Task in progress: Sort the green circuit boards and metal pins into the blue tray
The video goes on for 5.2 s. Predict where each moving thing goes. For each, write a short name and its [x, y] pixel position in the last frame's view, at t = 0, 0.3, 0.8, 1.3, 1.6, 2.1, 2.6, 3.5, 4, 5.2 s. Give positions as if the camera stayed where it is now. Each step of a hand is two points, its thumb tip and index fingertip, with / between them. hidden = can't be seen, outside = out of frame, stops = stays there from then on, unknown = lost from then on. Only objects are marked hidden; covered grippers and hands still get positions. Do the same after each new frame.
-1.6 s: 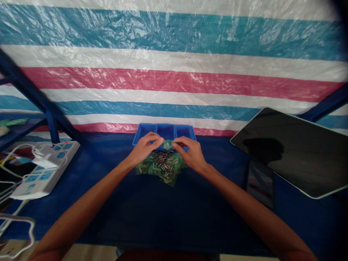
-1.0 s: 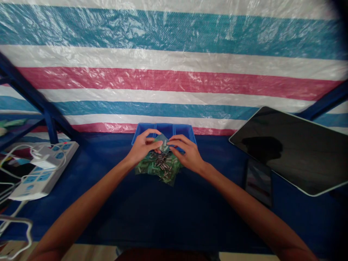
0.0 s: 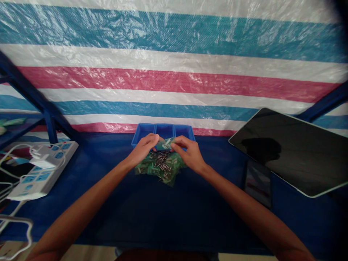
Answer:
left hand: [161, 137]/[164, 145] [164, 145]/[162, 137] [161, 139]/[165, 142] [161, 139]/[163, 142] [165, 145]/[164, 142] [161, 139]/[164, 145] [161, 140]/[161, 135] [163, 142]/[164, 143] [161, 138]/[163, 141] [162, 142]/[160, 136]
right hand: [172, 146]/[171, 146] [175, 145]/[171, 138] [172, 146]/[171, 146] [172, 147]/[169, 144] [174, 144]/[173, 141] [174, 144]/[172, 145] [174, 147]/[169, 142] [173, 145]/[172, 144] [173, 146]/[170, 144] [174, 146]/[170, 142]

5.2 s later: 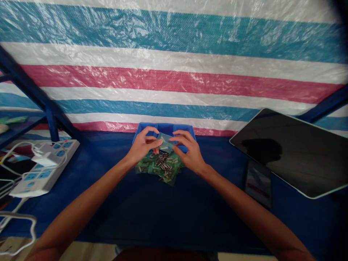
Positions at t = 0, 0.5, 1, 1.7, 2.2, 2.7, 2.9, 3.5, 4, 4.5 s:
metal pin: hidden hidden hidden hidden hidden hidden [169, 152] [169, 143] stops
left hand: [163, 141]/[161, 136] [164, 143]/[160, 148] [161, 138]/[161, 142] [157, 138]/[157, 140] [156, 139]/[157, 139] [158, 139]/[159, 140] [158, 139]/[159, 140] [163, 143]/[164, 141] [164, 144]/[164, 143] [163, 142]/[163, 146]
right hand: [175, 146]/[171, 142] [176, 144]/[172, 137] [174, 145]/[171, 145] [170, 142]/[167, 142] [172, 143]/[169, 141] [171, 154]/[171, 154] [172, 154]/[171, 155] [173, 142]/[173, 144] [173, 142]/[172, 145] [171, 145]/[170, 146]

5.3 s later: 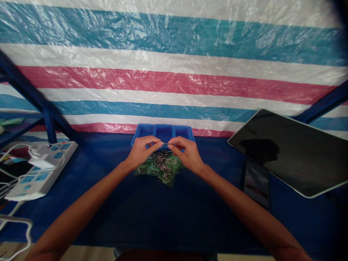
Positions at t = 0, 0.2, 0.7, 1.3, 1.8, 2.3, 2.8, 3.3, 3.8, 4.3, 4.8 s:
metal pin: [165, 144] [166, 143] [166, 144] [165, 141] [164, 143] [164, 147] [165, 146] [169, 152] [165, 149] [167, 153] [168, 147]
left hand: [163, 144]/[163, 147] [164, 146]/[163, 145] [163, 145]/[162, 144] [161, 141]/[161, 139] [162, 143]/[161, 139] [162, 145]/[161, 141] [163, 147]/[162, 145] [165, 154]/[167, 153] [161, 154]/[164, 152] [161, 155]/[163, 155] [164, 150]/[165, 149]
right hand: [170, 147]/[169, 146] [171, 145]/[170, 147] [170, 147]/[169, 147] [170, 146]/[167, 146] [175, 142]/[171, 142] [166, 151]/[165, 149] [167, 150]/[166, 150] [173, 155]/[171, 154] [170, 151]/[168, 151] [172, 158]/[169, 155] [174, 149]/[171, 149]

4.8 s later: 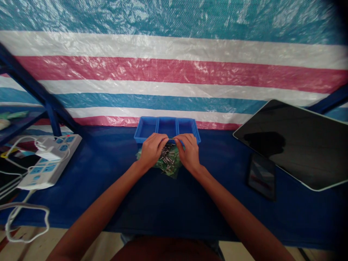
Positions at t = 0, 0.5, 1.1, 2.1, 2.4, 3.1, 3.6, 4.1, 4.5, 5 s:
metal pin: [171, 139] [169, 145] [168, 147] [169, 146] [168, 146] hidden hidden hidden hidden hidden
left hand: [167, 143]/[168, 141] [164, 148]/[165, 147] [163, 150]/[165, 149] [163, 150]/[167, 146] [163, 150]/[165, 146] [161, 150]/[162, 149] [160, 148]/[165, 142] [162, 149]/[164, 143] [162, 150]/[164, 145] [163, 150]/[166, 146]
right hand: [177, 142]/[174, 142] [173, 147]/[172, 147] [172, 150]/[171, 149] [174, 149]/[171, 146] [174, 149]/[171, 147] [174, 150]/[168, 145] [175, 150]/[170, 146] [171, 152]/[168, 148] [171, 153]/[168, 151] [176, 149]/[173, 149]

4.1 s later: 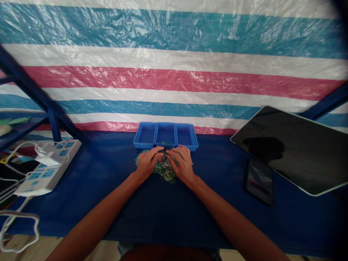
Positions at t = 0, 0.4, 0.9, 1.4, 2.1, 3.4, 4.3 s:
left hand: [161, 154]/[163, 148] [161, 155]/[163, 150] [162, 155]/[164, 151] [145, 138]/[144, 134] [163, 157]/[163, 153] stops

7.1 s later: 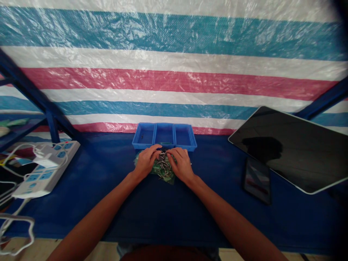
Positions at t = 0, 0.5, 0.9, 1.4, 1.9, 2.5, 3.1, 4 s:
left hand: [158, 152]/[161, 148] [158, 151]/[160, 146] [159, 152]/[161, 148] [161, 154]/[161, 149] [160, 153]/[160, 152] [160, 155]/[161, 153] [160, 155]/[162, 155] [156, 153]/[161, 147]

